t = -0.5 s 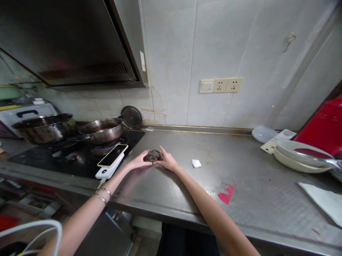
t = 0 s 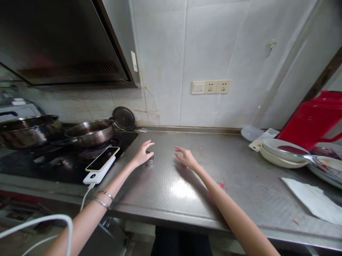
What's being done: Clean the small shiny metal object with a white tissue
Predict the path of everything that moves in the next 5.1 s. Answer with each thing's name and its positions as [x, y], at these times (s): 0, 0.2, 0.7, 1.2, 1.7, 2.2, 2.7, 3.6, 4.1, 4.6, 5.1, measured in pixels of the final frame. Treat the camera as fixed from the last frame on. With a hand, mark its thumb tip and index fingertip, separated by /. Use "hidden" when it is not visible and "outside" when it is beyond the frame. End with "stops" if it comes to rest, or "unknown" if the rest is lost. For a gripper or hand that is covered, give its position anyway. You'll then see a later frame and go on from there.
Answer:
small folded white tissue: [189, 163] [189, 163] [189, 163] [189, 163] [190, 163] [195, 160] [196, 159] [193, 161] [193, 163] [165, 167] [146, 168]
left hand: [152, 152]/[154, 144] [168, 156]/[171, 150] [184, 156]/[182, 152] [182, 157]/[184, 151] [188, 163]/[191, 162] [192, 158]/[193, 159] [191, 152]/[191, 152] [195, 159]/[194, 162] [190, 159]/[192, 158] [156, 164]/[162, 165] [142, 173]/[141, 162]
right hand: [176, 154]/[174, 147] [194, 154]/[191, 148] [211, 159]/[210, 155] [211, 159]/[211, 155] [212, 159]/[210, 154] [200, 160]/[199, 153] [201, 159]/[198, 154] [201, 163]/[202, 160] [201, 160]/[198, 160] [176, 166]/[171, 166] [155, 167]/[151, 159]

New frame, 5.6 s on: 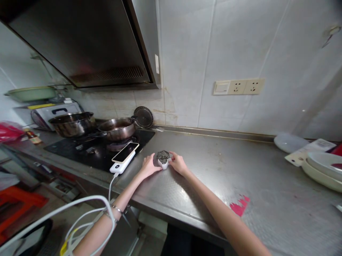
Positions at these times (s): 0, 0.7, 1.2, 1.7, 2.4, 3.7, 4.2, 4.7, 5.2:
small shiny round ashtray-like dish: [163, 158] [163, 157] [163, 156] [163, 156] [185, 154] [215, 165] [215, 166] stops
small folded white tissue: [164, 165] [164, 163] [163, 162] [163, 161] [186, 160] [214, 172] [214, 172] [215, 172] [217, 164]
left hand: [162, 168]/[156, 154] [163, 166]/[159, 152] [164, 165]/[162, 154] [163, 163]/[163, 154] [185, 161]/[184, 151] [214, 172]/[212, 159] [214, 173]/[211, 159] [214, 175]/[207, 156] [213, 167]/[207, 148]
right hand: [170, 162]/[168, 152] [171, 164]/[167, 151] [165, 164]/[164, 153] [167, 163]/[165, 152] [189, 160]/[187, 150] [219, 173]/[218, 161] [219, 174]/[218, 162] [224, 174]/[224, 169] [226, 164]/[227, 167]

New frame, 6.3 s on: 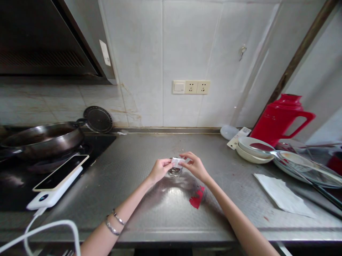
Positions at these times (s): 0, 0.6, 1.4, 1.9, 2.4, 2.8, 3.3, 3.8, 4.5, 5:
small shiny round ashtray-like dish: [175, 169] [173, 166] [173, 165] [173, 165] [173, 165] [173, 165] [173, 165] [173, 161] stops
left hand: [177, 164]/[178, 163] [177, 173]/[169, 153] [179, 176]/[174, 159] [178, 176]/[174, 159] [178, 176]/[174, 159] [178, 176]/[174, 159] [177, 176]/[174, 159] [176, 171]/[173, 153] [176, 169]/[173, 151] [166, 146]/[176, 155]
right hand: [179, 163]/[178, 157] [180, 168]/[176, 168] [185, 169]/[172, 171] [183, 169]/[175, 168] [184, 171]/[173, 172] [180, 171]/[178, 170] [179, 173]/[176, 171] [183, 171]/[179, 169] [181, 171]/[176, 169] [182, 166]/[183, 167]

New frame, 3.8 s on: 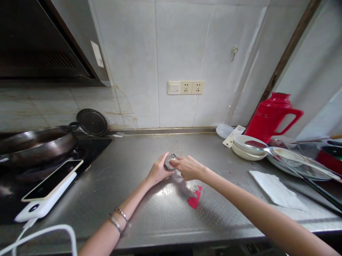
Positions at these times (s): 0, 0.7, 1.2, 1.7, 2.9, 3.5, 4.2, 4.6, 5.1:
small shiny round ashtray-like dish: [170, 162] [172, 161] [171, 161] [168, 162] [167, 165] [165, 156] [170, 163] [169, 159] [169, 158]
left hand: [173, 173]/[170, 154] [173, 171]/[170, 153] [162, 147]/[173, 157] [170, 151]/[172, 159] [165, 150]/[174, 161] [159, 148]/[166, 151] [164, 150]/[174, 160] [166, 150]/[173, 155] [162, 150]/[171, 156]
right hand: [180, 172]/[176, 170] [178, 172]/[173, 171] [179, 167]/[180, 168] [178, 166]/[172, 166] [176, 169]/[176, 170] [170, 170]/[164, 164] [179, 170]/[177, 169] [179, 163]/[178, 163] [166, 169]/[165, 166]

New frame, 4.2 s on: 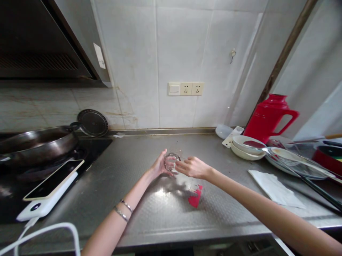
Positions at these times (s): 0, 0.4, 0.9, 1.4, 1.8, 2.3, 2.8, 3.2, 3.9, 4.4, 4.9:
small shiny round ashtray-like dish: [172, 162] [170, 159] [170, 157] [172, 162] [168, 161] [163, 157] [169, 162] [170, 162] [168, 158] [169, 167] [170, 161]
small folded white tissue: [174, 165] [172, 164] [168, 163] [174, 166] [170, 159] [163, 158] [172, 165] [172, 162] [166, 165] [169, 164] [172, 162]
left hand: [166, 149]/[175, 159] [167, 150]/[174, 155] [163, 150]/[172, 155] [165, 149]/[176, 156] [165, 150]/[172, 154] [157, 148]/[164, 152] [163, 148]/[172, 151] [168, 153]/[173, 154] [164, 151]/[169, 150] [168, 154]/[175, 161] [168, 152]/[173, 154]
right hand: [180, 168]/[178, 168] [180, 162]/[179, 162] [167, 168]/[166, 165] [181, 166]/[179, 168] [178, 163]/[176, 164] [163, 168]/[161, 164] [177, 168]/[175, 169] [177, 166]/[177, 167] [169, 171]/[166, 167] [178, 172]/[176, 173] [183, 170]/[174, 167]

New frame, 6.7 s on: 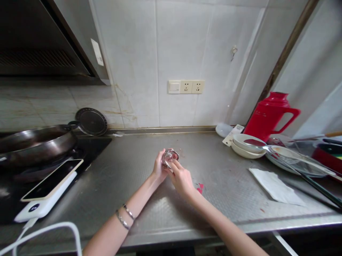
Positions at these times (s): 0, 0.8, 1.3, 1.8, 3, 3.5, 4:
small folded white tissue: [168, 162] [174, 157] [169, 156] [172, 166] [169, 163] [174, 166] [170, 164]
left hand: [165, 150]/[173, 151] [168, 149]/[174, 152] [166, 150]/[173, 154] [165, 147]/[175, 153] [164, 150]/[171, 148] [172, 154]/[177, 157] [168, 151]/[170, 151]
right hand: [168, 169]/[165, 166] [183, 164]/[177, 163] [168, 167]/[167, 167] [176, 169]/[172, 170] [173, 169]/[172, 170] [177, 170]/[178, 173] [172, 172]/[170, 171]

